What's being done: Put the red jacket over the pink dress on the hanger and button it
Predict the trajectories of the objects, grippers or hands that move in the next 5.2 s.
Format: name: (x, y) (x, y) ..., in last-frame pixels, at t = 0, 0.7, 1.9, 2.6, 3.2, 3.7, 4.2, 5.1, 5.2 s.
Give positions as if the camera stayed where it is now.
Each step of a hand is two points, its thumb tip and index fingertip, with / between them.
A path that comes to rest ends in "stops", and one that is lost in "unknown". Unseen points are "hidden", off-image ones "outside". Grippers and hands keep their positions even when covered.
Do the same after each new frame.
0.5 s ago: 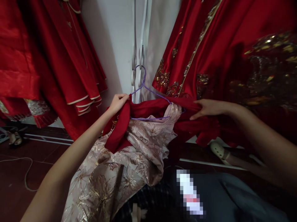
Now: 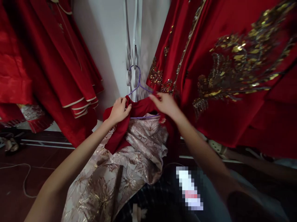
red jacket: (137, 111) (139, 110) (137, 114) (138, 114) (138, 114) (138, 116) (141, 118) (138, 118) (138, 118)
left hand: (130, 106)/(128, 105) (128, 117)/(127, 114) (134, 126)/(136, 124) (137, 127)/(138, 125) (137, 127)/(139, 122) (133, 147)/(131, 144) (143, 148)/(144, 138) (139, 142)/(140, 137) (136, 142)/(134, 140)
right hand: (148, 99)/(152, 104) (141, 113)/(141, 108) (140, 124)/(139, 121) (139, 125)/(139, 118) (138, 129)/(140, 114) (155, 132)/(156, 133) (176, 118)/(173, 120) (139, 140)/(141, 129) (138, 139)/(140, 129)

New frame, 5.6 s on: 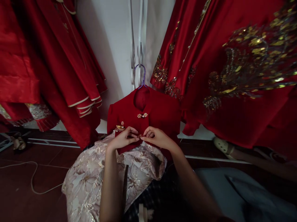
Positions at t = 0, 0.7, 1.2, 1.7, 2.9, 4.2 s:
left hand: (139, 140)/(137, 132) (143, 135)/(143, 138) (138, 131)/(137, 134) (125, 131)/(121, 125) (123, 130)/(122, 124) (124, 140)/(127, 138)
right hand: (142, 139)/(144, 136) (142, 136)/(140, 132) (144, 130)/(143, 130) (137, 130)/(137, 128) (128, 127)/(128, 121) (135, 141)/(139, 135)

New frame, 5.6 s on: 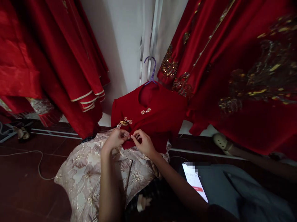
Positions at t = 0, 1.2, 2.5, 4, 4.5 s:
left hand: (129, 138)/(132, 138) (134, 141)/(134, 138) (137, 141)/(131, 135) (132, 132)/(132, 131) (133, 124)/(134, 124)
right hand: (134, 138)/(134, 137) (139, 133)/(140, 133) (144, 143)/(144, 138) (144, 140)/(144, 138) (147, 147)/(147, 143)

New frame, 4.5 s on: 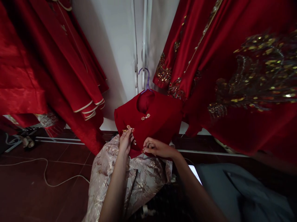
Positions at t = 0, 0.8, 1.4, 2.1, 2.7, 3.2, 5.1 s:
red jacket: (148, 122) (150, 122) (151, 122) (151, 123) (150, 130) (135, 120) (122, 149)
pink floral dress: (128, 178) (128, 178) (128, 178) (128, 178) (128, 178) (128, 178) (136, 168)
left hand: (132, 130)/(133, 129) (150, 121)/(149, 118) (150, 120)/(150, 118) (151, 120)/(151, 119) (136, 117)/(134, 104) (116, 113)/(117, 111) (115, 125)/(116, 125)
right hand: (145, 151)/(145, 148) (160, 158)/(158, 153) (162, 157)/(158, 152) (164, 141)/(160, 140) (151, 103)/(155, 100) (170, 110)/(178, 109) (186, 154)/(178, 157)

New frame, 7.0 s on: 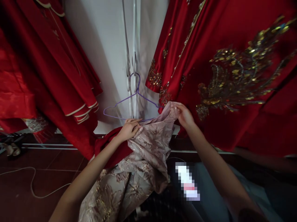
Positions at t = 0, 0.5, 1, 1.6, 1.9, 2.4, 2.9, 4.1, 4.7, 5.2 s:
red jacket: (110, 147) (110, 147) (110, 147) (110, 147) (110, 147) (110, 147) (110, 147) (112, 153) (118, 130) (116, 128)
left hand: (141, 127)/(141, 129) (140, 130)/(140, 133) (139, 129)/(141, 131) (143, 129)/(144, 131) (123, 118)/(124, 120) (110, 120)/(110, 120) (109, 120)/(109, 121) (113, 137)/(114, 134) (118, 98)/(119, 101) (126, 93)/(123, 97)
right hand: (175, 106)/(173, 104) (179, 109)/(175, 111) (163, 108)/(163, 111) (164, 106)/(164, 105) (161, 109)/(161, 110) (167, 103)/(166, 104) (168, 102)/(167, 105) (166, 101)/(167, 105) (163, 105)/(165, 109) (159, 101)/(163, 108)

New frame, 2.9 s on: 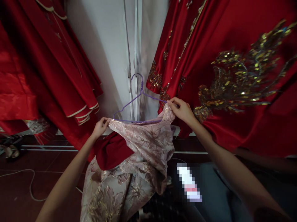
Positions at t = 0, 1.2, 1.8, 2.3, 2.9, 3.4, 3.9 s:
red jacket: (113, 152) (114, 154) (121, 130) (120, 129) (117, 132) (118, 128) (124, 122)
left hand: (110, 121)/(110, 122) (114, 138)/(115, 135) (120, 99)/(121, 102) (128, 94)/(125, 99) (129, 108)/(126, 111) (125, 104)/(123, 109) (129, 109)/(127, 113)
right hand: (169, 103)/(168, 106) (167, 102)/(168, 106) (165, 106)/(166, 110) (160, 102)/(164, 109) (142, 111)/(150, 111) (139, 117)/(139, 114) (162, 99)/(160, 95)

